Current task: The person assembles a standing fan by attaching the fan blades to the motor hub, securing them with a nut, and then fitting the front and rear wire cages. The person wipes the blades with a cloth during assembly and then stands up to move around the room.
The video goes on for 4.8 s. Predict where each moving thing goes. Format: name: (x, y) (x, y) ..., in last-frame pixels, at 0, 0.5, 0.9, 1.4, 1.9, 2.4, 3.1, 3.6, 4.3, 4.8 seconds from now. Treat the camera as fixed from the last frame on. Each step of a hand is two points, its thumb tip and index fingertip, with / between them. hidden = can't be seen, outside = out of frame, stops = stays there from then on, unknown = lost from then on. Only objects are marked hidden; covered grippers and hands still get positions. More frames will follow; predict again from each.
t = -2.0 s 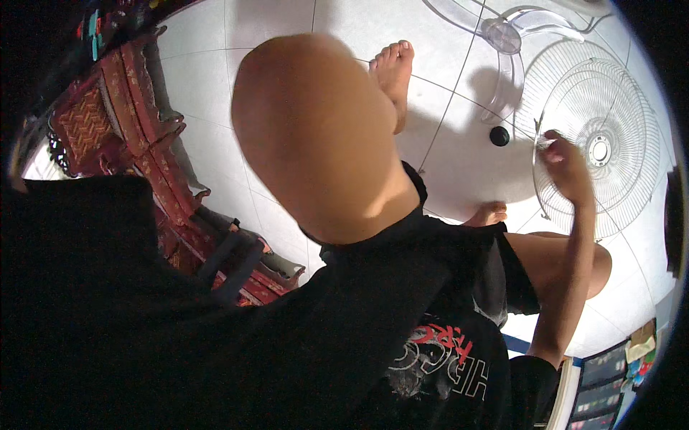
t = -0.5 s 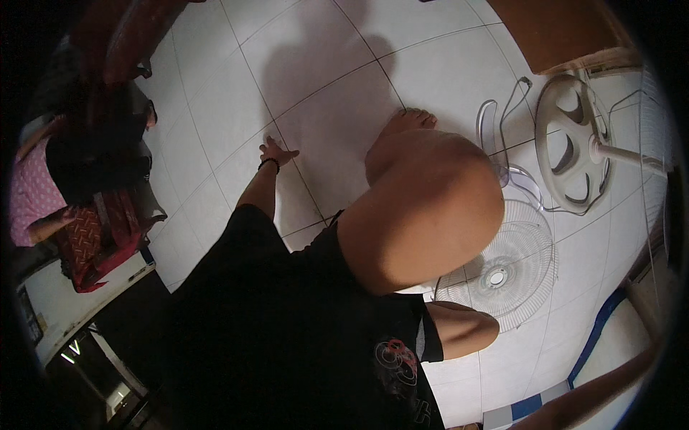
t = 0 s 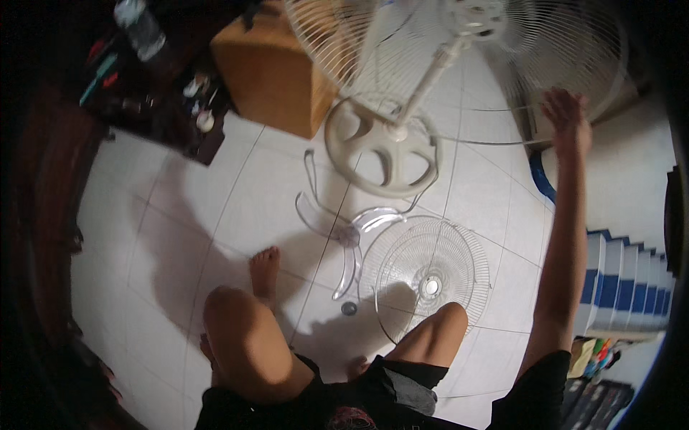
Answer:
white wire rear fan cage: (474, 13) (458, 11) (473, 12) (487, 20) (488, 38) (449, 8) (471, 19) (473, 23) (475, 25) (479, 30)
white plastic lock nut: hidden hidden (242, 160) hidden hidden hidden (461, 1) (467, 3) (492, 3) (492, 13)
left hand: (238, 295)/(219, 290) (241, 268)/(238, 268) (254, 162)/(251, 158) (473, 15)/outside (474, 17)/outside (468, 10)/outside (469, 14)/outside (469, 14)/outside (473, 13)/outside (473, 16)/outside
right hand: (581, 97)/(561, 89) (584, 96)/(561, 92) (585, 90)/(564, 88) (583, 86)/(567, 86) (576, 86)/(571, 105) (577, 84)/(563, 97) (525, 51)/(553, 47) (463, 8)/(476, 2) (494, 6)/(496, 9) (495, 23)/(498, 24)

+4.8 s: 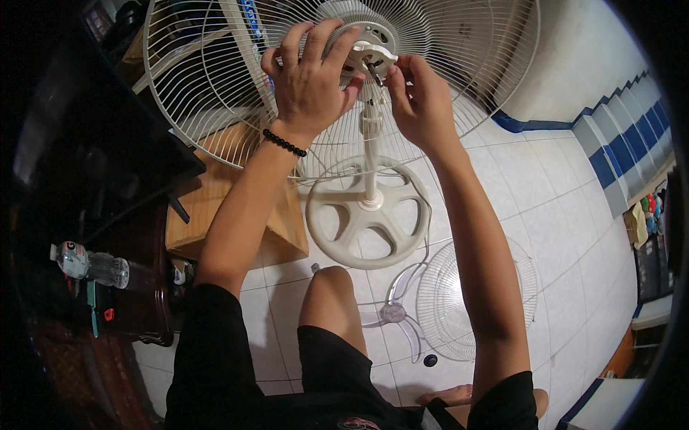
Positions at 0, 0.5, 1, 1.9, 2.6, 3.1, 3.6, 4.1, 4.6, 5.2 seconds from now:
left hand: (356, 74)/(359, 36) (353, 69)/(360, 33) (353, 56)/(355, 30) (352, 56)/(354, 29) (354, 55)/(356, 26) (358, 58)/(359, 28) (355, 61)/(359, 29) (358, 73)/(362, 29) (362, 71)/(364, 30) (332, 88)/(341, 29)
right hand: (385, 69)/(388, 64) (364, 71)/(371, 38) (358, 57)/(381, 39) (353, 59)/(383, 37) (350, 55)/(385, 53) (342, 71)/(372, 76) (358, 86)/(379, 80) (364, 112)/(382, 90) (371, 75)/(386, 38) (341, 55)/(378, 48)

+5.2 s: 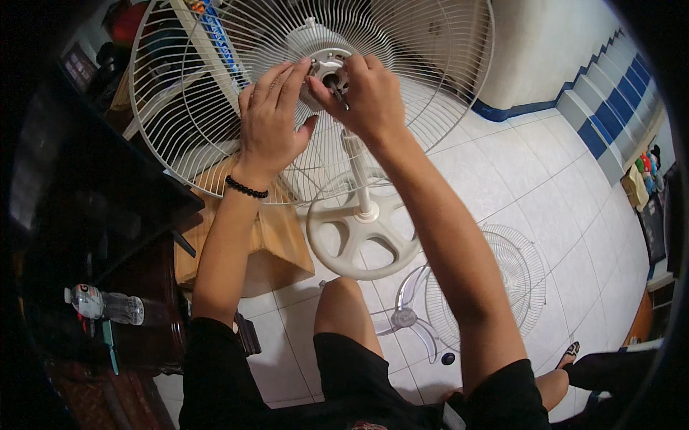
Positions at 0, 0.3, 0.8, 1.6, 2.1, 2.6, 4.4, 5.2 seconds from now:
white wire rear fan cage: (331, 77) (327, 79) (329, 78) (333, 76) (333, 77) (329, 77) (307, 147) (337, 80)
left hand: (310, 114)/(307, 60) (308, 110)/(309, 60) (314, 97)/(306, 48) (312, 94)/(318, 54) (311, 89)/(318, 58) (311, 92)/(315, 59) (247, 164)/(180, 171) (184, 146)/(191, 140)
right hand: (313, 82)/(346, 70) (321, 100)/(323, 56) (319, 92)/(337, 72) (323, 92)/(346, 74) (319, 94)/(348, 76) (314, 96)/(343, 76) (326, 85)/(350, 51) (326, 93)/(325, 65)

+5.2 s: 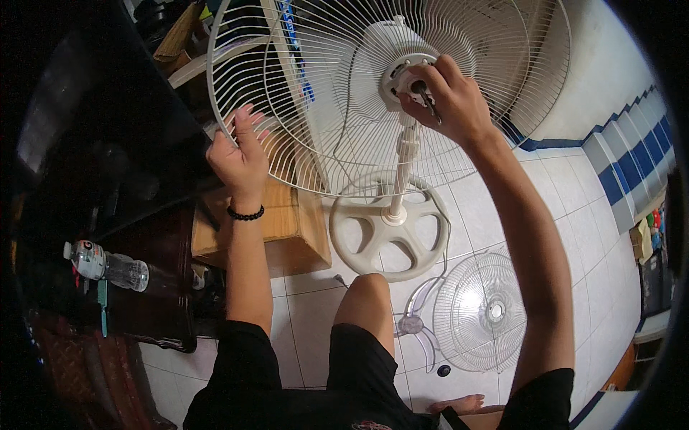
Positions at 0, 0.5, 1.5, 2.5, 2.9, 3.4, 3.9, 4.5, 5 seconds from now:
white wire rear fan cage: (415, 84) (413, 83) (408, 81) (407, 77) (409, 77) (385, 76) (368, 78) (386, 104) (386, 104)
gray cloth: hidden hidden hidden hidden (458, 426) (553, 182) (390, 280) (391, 345) (391, 351)
left hand: (243, 111)/(249, 107) (243, 109)/(249, 105) (242, 112)/(247, 107) (244, 112)/(248, 107) (245, 113)/(253, 107) (233, 115)/(235, 111) (224, 117)/(210, 107) (406, 326)/(411, 318) (403, 333)/(408, 323)
right hand: (403, 94)/(411, 67) (399, 92)/(420, 72) (401, 95)/(415, 69) outside/(495, 10) (459, 422)/(459, 407) (577, 193)/(584, 170) (395, 251)/(388, 248) (465, 158)/(465, 143) (486, 150)/(447, 132)

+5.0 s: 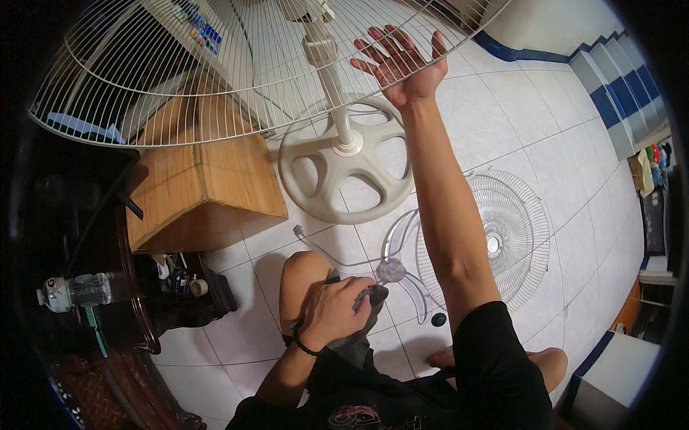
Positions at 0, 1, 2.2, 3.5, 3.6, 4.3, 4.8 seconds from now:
white wire rear fan cage: (269, 5) (271, 31) hidden hidden hidden hidden hidden
gray cloth: (355, 320) (347, 339) (376, 410) (496, 400) (542, 293) (542, 296) (523, 342)
clear plastic fan blades: (391, 270) (391, 270) (374, 272) (602, 270) (597, 283) (566, 285) (579, 280)
left hand: (367, 296)/(371, 282) (335, 341)/(338, 325) (271, 265)/(281, 266) (443, 405)/(472, 385) (482, 364)/(501, 341) (532, 293)/(531, 278) (533, 336)/(532, 306)
right hand: (440, 35)/(382, 24) (372, 239)/(364, 241) (374, 290)/(379, 260) (588, 288)/(622, 256) (577, 304)/(618, 267) (554, 308)/(581, 282) (564, 300)/(597, 264)

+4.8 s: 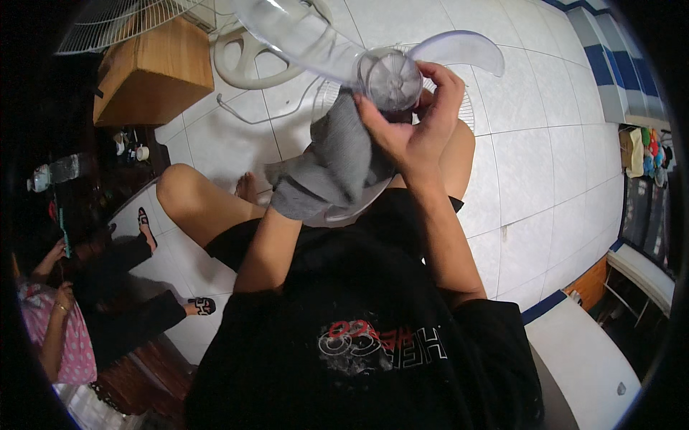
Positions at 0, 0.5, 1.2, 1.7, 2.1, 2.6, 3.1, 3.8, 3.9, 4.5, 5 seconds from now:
gray cloth: (334, 161) (360, 199) (380, 124) (364, 114) (344, 90) (284, 222) (293, 244) stops
clear plastic fan blades: (390, 81) (415, 74) (439, 98) (412, 96) (388, 104) (398, 53) (258, 28) (152, 49) (173, 36) (159, 0) outside
left hand: (358, 165)/(368, 136) (359, 213)/(359, 198) (393, 147)/(402, 116) (357, 142)/(361, 137) (324, 129)/(327, 112) (262, 209)/(262, 184) (255, 247)/(237, 200) (156, 66)/(156, 37) (180, 55)/(178, 21) (162, 33)/outside (151, 14)/outside
right hand: (362, 99)/(420, 63) (377, 84)/(425, 45) (472, 106)/(428, 62) (432, 103)/(394, 65) (435, 99)/(374, 59) (446, 58)/(407, 21) (255, 67)/outside (202, 67)/outside (202, 74)/outside (162, 22)/outside (179, 4)/outside

